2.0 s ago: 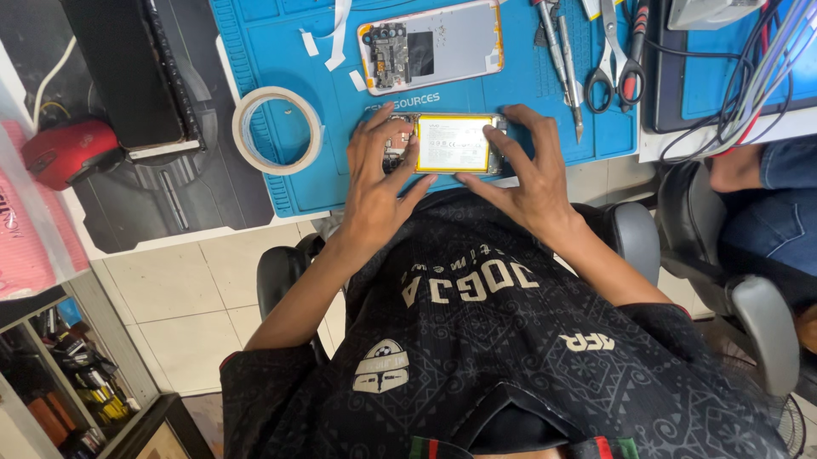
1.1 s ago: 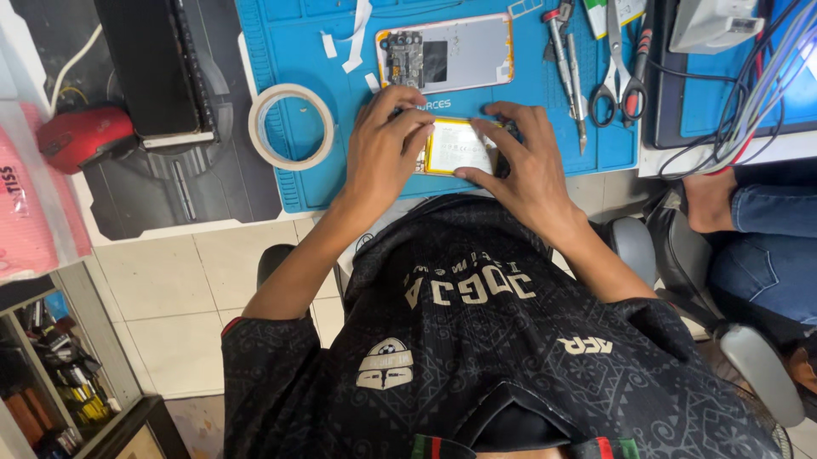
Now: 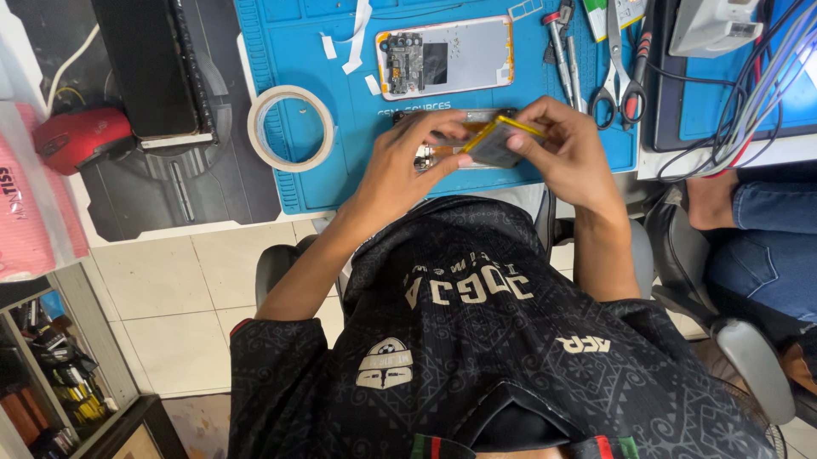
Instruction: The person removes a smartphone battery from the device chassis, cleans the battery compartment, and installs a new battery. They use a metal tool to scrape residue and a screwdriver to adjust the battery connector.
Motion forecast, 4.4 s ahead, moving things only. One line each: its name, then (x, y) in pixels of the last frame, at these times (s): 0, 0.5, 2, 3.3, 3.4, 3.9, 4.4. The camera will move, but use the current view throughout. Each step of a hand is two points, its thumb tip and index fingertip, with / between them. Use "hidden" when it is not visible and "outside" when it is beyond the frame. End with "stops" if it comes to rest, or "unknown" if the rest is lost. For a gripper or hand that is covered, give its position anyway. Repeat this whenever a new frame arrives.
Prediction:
yellow-edged phone battery: (502, 140) (508, 118) (424, 148) (427, 105) (423, 104) (406, 97) (413, 100)
left hand: (466, 161)/(461, 112) (498, 166)/(496, 99) (473, 157)/(452, 137) (442, 107)/(408, 88) (439, 102)/(413, 87) (422, 92)/(422, 71) (440, 104)/(424, 69)
right hand: (510, 137)/(515, 127) (492, 141)/(515, 126) (513, 183)/(528, 166) (523, 112)/(532, 109) (560, 87)/(580, 78) (582, 126)/(596, 115) (616, 116)/(624, 103)

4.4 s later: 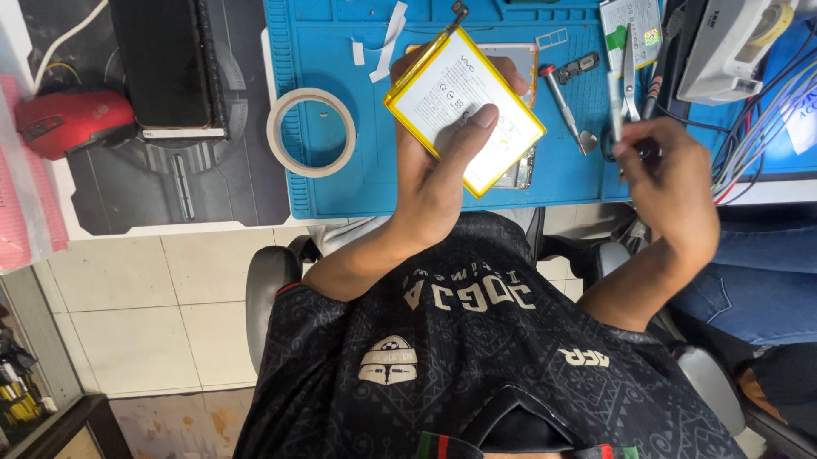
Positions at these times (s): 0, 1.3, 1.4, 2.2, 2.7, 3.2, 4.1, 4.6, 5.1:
yellow-edged phone battery: (463, 111) (487, 151) (485, 151) (480, 157) (477, 162) (469, 155) stops
silver metal craft knife: (615, 117) (728, 137) (730, 141) (735, 155) (712, 132) (716, 136) (721, 163) (716, 135) (716, 151)
left hand: (492, 118)/(477, 83) (516, 176)/(519, 104) (518, 178)/(518, 107) (519, 178)/(505, 115) (516, 179)/(488, 111) (508, 172)/(480, 103) (510, 174)/(479, 112) stops
right hand: (618, 145)/(626, 134) (659, 189)/(658, 161) (659, 193)/(664, 159) (660, 196)/(672, 166) (646, 174)/(643, 157) (640, 174)/(643, 159) (639, 185)/(658, 171) (635, 174)/(641, 159) (641, 177)/(652, 166)

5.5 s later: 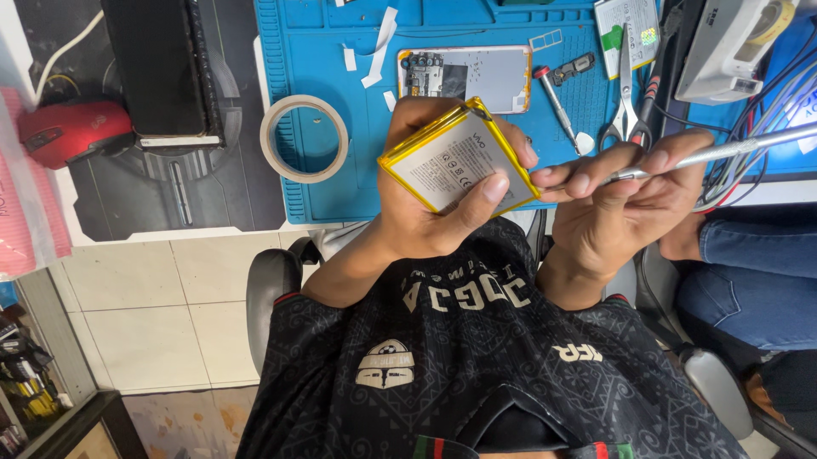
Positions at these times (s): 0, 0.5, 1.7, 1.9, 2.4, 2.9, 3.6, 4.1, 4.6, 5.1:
yellow-edged phone battery: (458, 162) (457, 163) (457, 158) (456, 158) (460, 159) (458, 160) (454, 155) (458, 161) (464, 163) (438, 136)
silver metal craft knife: (702, 157) (702, 161) (703, 156) (703, 160) (704, 164) (702, 163) (682, 207) (581, 244) (588, 232) (544, 196)
left hand: (500, 175)/(465, 119) (498, 177)/(463, 121) (499, 170)/(463, 114) (499, 172)/(463, 116) (502, 174)/(466, 118) (500, 175)/(467, 120) (496, 162)/(458, 115) (501, 166)/(460, 115) (506, 165)/(466, 123) (473, 133)/(433, 96)
right hand: (634, 177)/(646, 167) (632, 179)/(647, 167) (633, 170)/(647, 159) (629, 170)/(647, 162) (628, 173)/(647, 164) (628, 178)/(646, 166) (634, 172)/(612, 177) (525, 164)/(546, 166) (527, 155)/(543, 154) (527, 137)/(528, 143)

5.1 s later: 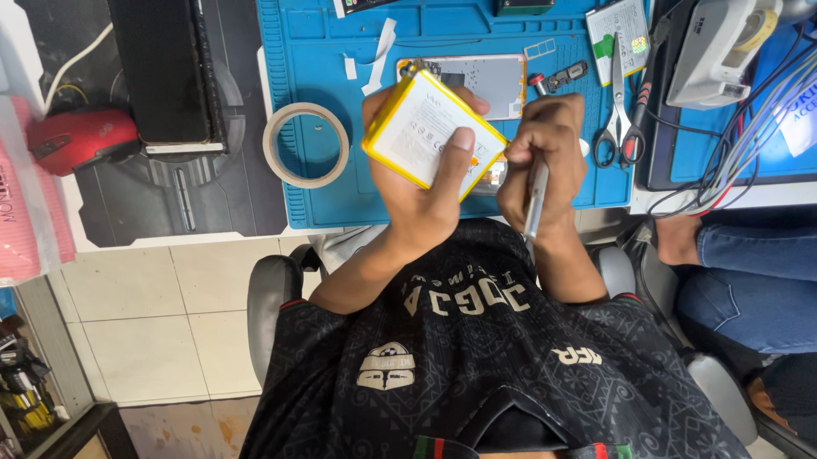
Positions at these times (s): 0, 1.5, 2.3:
yellow-edged phone battery: (434, 135) (401, 57) (436, 94)
silver metal craft knife: (537, 194) (542, 220) (638, 133)
strip of clear yellowish film: hidden (465, 200) (551, 168)
left hand: (467, 133)/(428, 98) (373, 51)/(399, 23) (382, 98)/(450, 69)
right hand: (521, 138)/(521, 142) (502, 206)/(504, 210) (571, 133)/(597, 143)

